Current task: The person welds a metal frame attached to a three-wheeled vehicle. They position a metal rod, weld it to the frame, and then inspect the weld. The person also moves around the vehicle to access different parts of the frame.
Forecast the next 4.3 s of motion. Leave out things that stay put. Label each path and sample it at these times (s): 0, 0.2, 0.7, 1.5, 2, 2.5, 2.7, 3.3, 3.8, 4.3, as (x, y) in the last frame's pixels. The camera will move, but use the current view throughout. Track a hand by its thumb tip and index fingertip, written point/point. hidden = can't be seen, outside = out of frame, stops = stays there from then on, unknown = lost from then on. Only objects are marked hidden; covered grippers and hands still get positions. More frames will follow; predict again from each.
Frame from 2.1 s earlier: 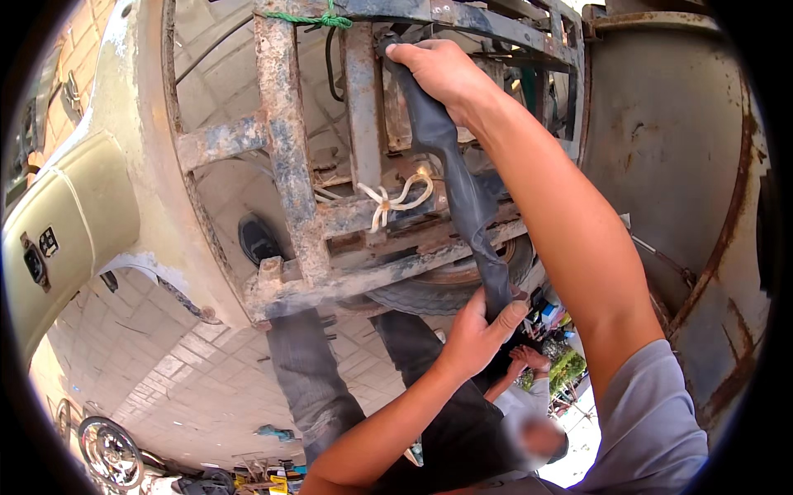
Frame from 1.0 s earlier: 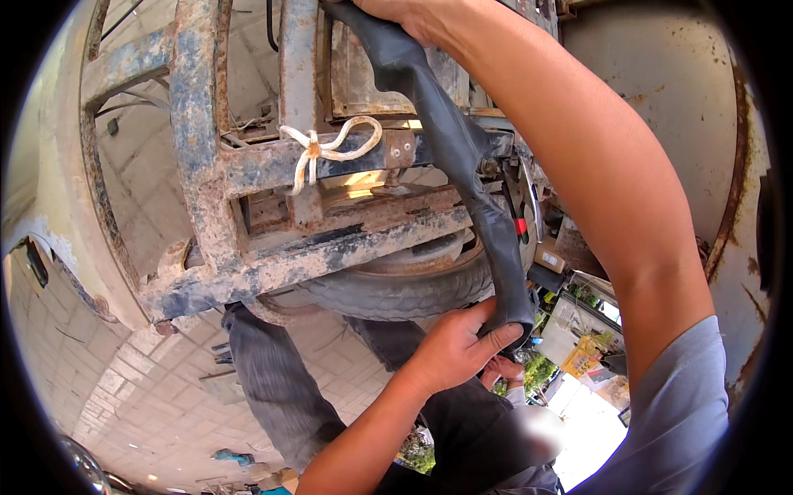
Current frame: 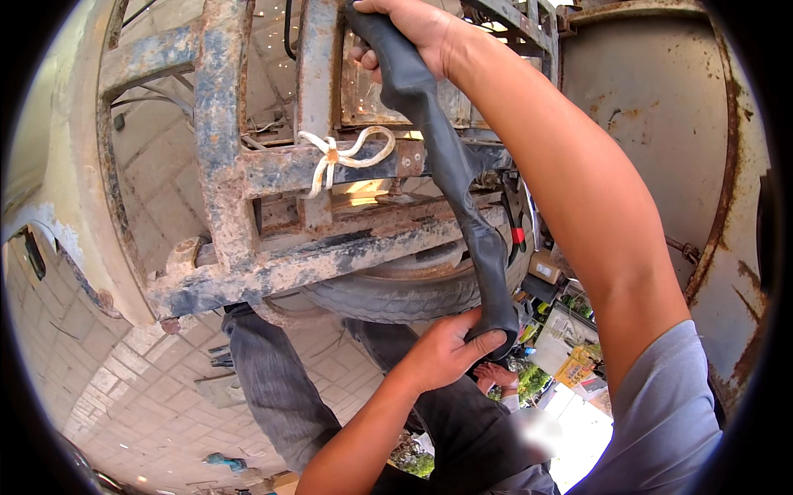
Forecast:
welding torch with black rubber sleeve: (419, 99) (428, 97) (417, 102) (422, 105) (436, 104) (421, 103) (418, 102) (430, 101) (420, 104) (417, 105)
left hand: (502, 335)/(500, 318) (503, 339)/(501, 332) (507, 339)/(504, 334) (503, 337)/(507, 321) (504, 339)/(503, 333) (504, 336)/(505, 330) (503, 336)/(505, 326) (502, 339)/(505, 323) (503, 339)/(502, 330) (502, 338)/(505, 324)
right hand: (353, 10)/(353, 35) (361, 2)/(361, 33) (342, 14)/(349, 38) (353, 8)/(354, 33) (358, 0)/(359, 27) (346, 6)/(344, 35) (342, 7)/(341, 35) outside/(360, 21) (347, 7)/(343, 36) (341, 12)/(340, 38)

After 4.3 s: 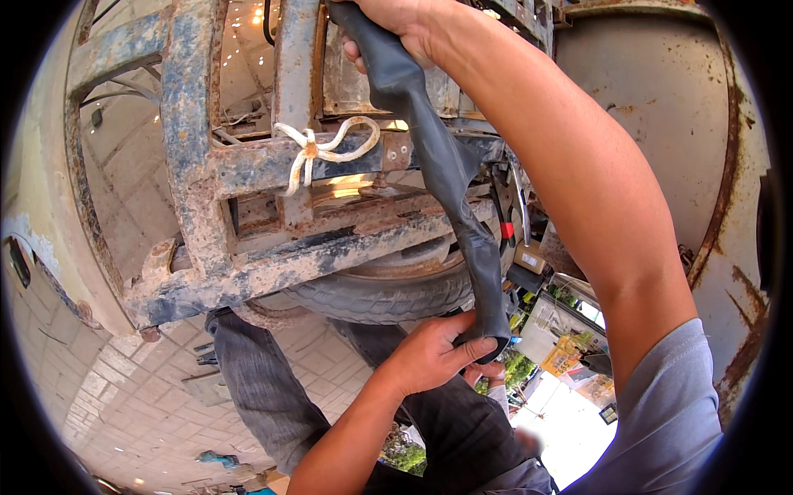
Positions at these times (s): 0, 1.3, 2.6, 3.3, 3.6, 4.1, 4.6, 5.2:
welding torch with black rubber sleeve: (406, 94) (405, 97) (408, 100) (410, 100) (405, 103) (420, 108) (407, 108) (509, 160)
left hand: (493, 340)/(495, 324) (495, 345)/(490, 332) (493, 349)/(489, 334) (494, 350)/(491, 330) (494, 350)/(493, 330) (499, 353)/(494, 341) (494, 354)/(490, 335) (451, 393)/(463, 367)
right hand: outside/(324, 21) outside/(323, 23) outside/(321, 26) outside/(322, 29) (322, 1)/(312, 33) outside/(338, 24) (327, 5)/(321, 34) (547, 90)/(479, 129)

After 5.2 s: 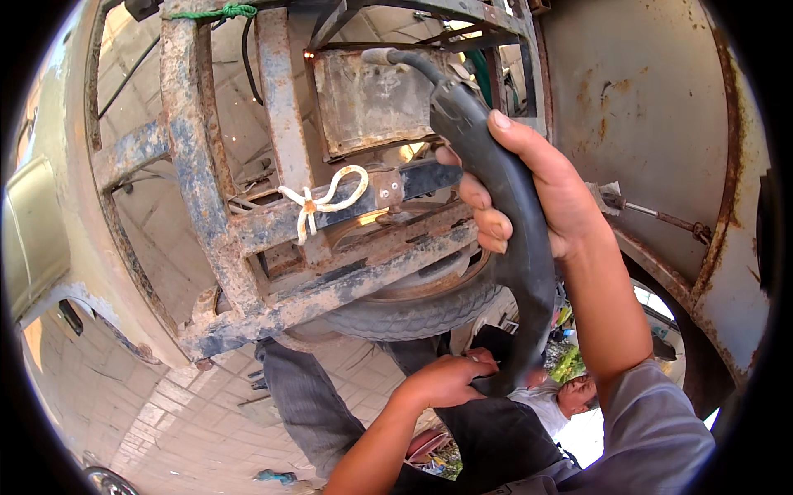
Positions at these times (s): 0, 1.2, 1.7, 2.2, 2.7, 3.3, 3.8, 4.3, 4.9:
welding torch with black rubber sleeve: (498, 173) (474, 297) (483, 335) (503, 351) (512, 347) (512, 353) (498, 335) (492, 339) (556, 325)
left hand: (480, 397)/(491, 372) (486, 378)/(492, 364) (486, 406)/(494, 384) (491, 416)/(482, 392) (500, 410)/(498, 378) (499, 414)/(496, 386) (510, 398)/(498, 381) (493, 408)/(494, 397) (460, 390)/(467, 359)
right hand: (501, 107)/(448, 159) (497, 280)/(488, 260) (498, 134)/(503, 135) (398, 134)/(392, 132) (382, 154)/(383, 155) (383, 148)/(384, 146) (553, 179)/(544, 189) (498, 342)/(469, 324) (571, 327)/(538, 308)

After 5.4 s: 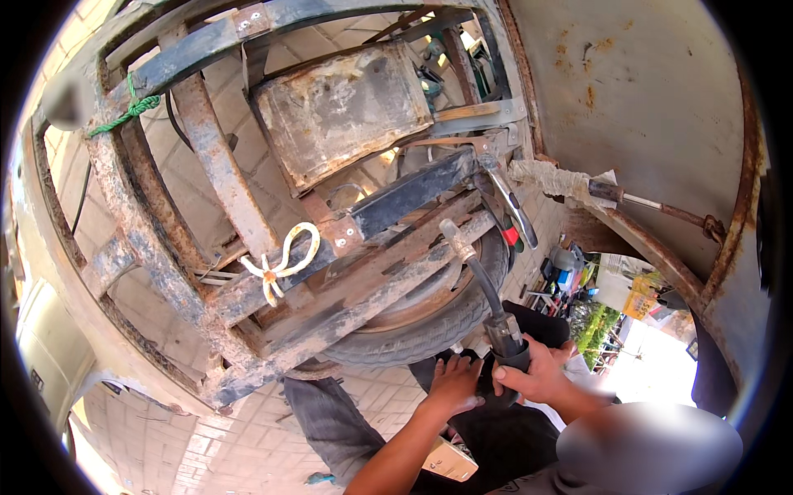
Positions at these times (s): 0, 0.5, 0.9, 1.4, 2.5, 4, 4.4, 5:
welding torch with black rubber sleeve: (509, 349) (515, 331) (520, 287) (455, 282) (495, 334) (434, 322) (436, 330) (431, 338)
rusty flat metal bar: hidden hidden (134, 369) (134, 369) (137, 356) (167, 304) (276, 160) (318, 206)
left hand: (480, 403)/(479, 361) (454, 387)/(440, 362) (432, 359)/(422, 350) (416, 384)/(409, 375) (153, 361)/(155, 360) (185, 298)/(176, 238) (292, 178)/(286, 157) (292, 229)/(302, 215)
right hand: (492, 374)/(493, 359) (490, 362)/(489, 333) (495, 315)/(494, 281) (441, 294)/(437, 272) (512, 309)/(514, 270) (418, 342)/(431, 316) (418, 351)/(431, 317) (414, 357)/(427, 323)

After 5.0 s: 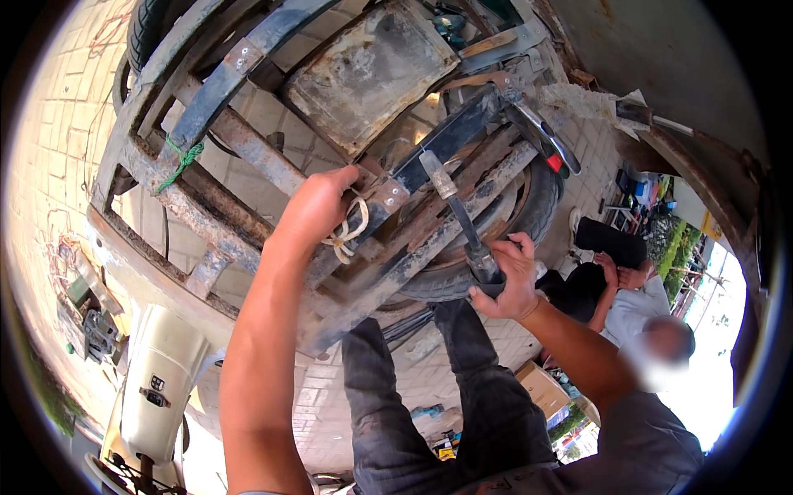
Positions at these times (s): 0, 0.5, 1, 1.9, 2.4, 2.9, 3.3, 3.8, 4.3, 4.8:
welding torch with black rubber sleeve: (487, 270) (481, 271) (482, 274) (483, 270) (485, 269) (491, 277) (495, 280) (495, 286) (571, 248) (531, 154)
rusty flat metal bar: (361, 177) (370, 170) (378, 165) (372, 166) (369, 162) (341, 136) (325, 95) (327, 88) (333, 120) (333, 143)
left hand: (350, 196)/(354, 182) (338, 202)/(352, 188) (339, 193)/(360, 176) (358, 190)/(356, 178) (361, 190)/(357, 172) (356, 199)/(353, 173) (365, 202)/(363, 172) stops
right hand: (473, 289)/(482, 257) (472, 289)/(485, 257) (471, 290)/(482, 257) (473, 290)/(484, 256) (473, 290)/(484, 257) (475, 294)/(483, 263) (480, 302)/(485, 274) (480, 301)/(486, 272) (558, 278)/(550, 245) (531, 144)/(521, 160)

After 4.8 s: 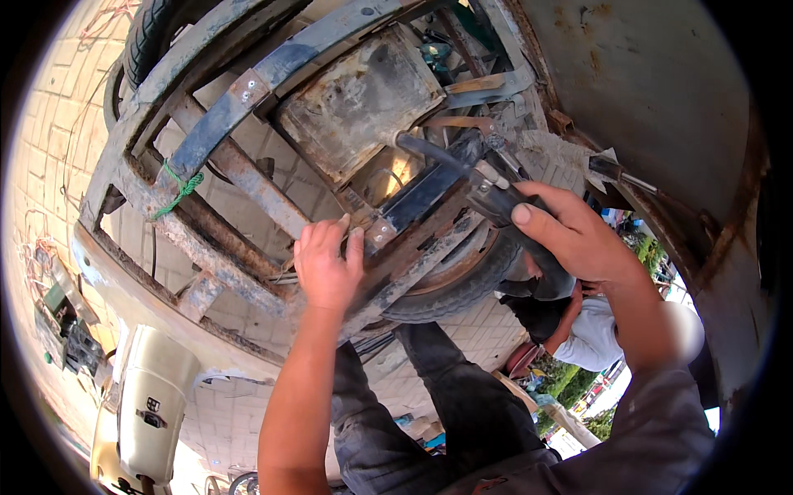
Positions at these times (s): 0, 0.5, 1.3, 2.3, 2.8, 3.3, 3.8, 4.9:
welding torch with black rubber sleeve: (511, 213) (445, 198) (433, 180) (480, 195) (476, 187) (471, 187) (469, 190) (464, 187)
left hand: (357, 233)/(348, 221) (348, 232)/(339, 217) (346, 234)/(337, 220) (372, 236)/(354, 216) (371, 235)/(353, 214) (372, 233)/(354, 219) (370, 233)/(351, 213) (373, 239)/(352, 221)
right hand: (513, 208)/(501, 214) (407, 169)/(420, 189) (389, 161)/(407, 175) (433, 183)/(450, 196) (426, 183)/(442, 197) (416, 186)/(436, 201) stops

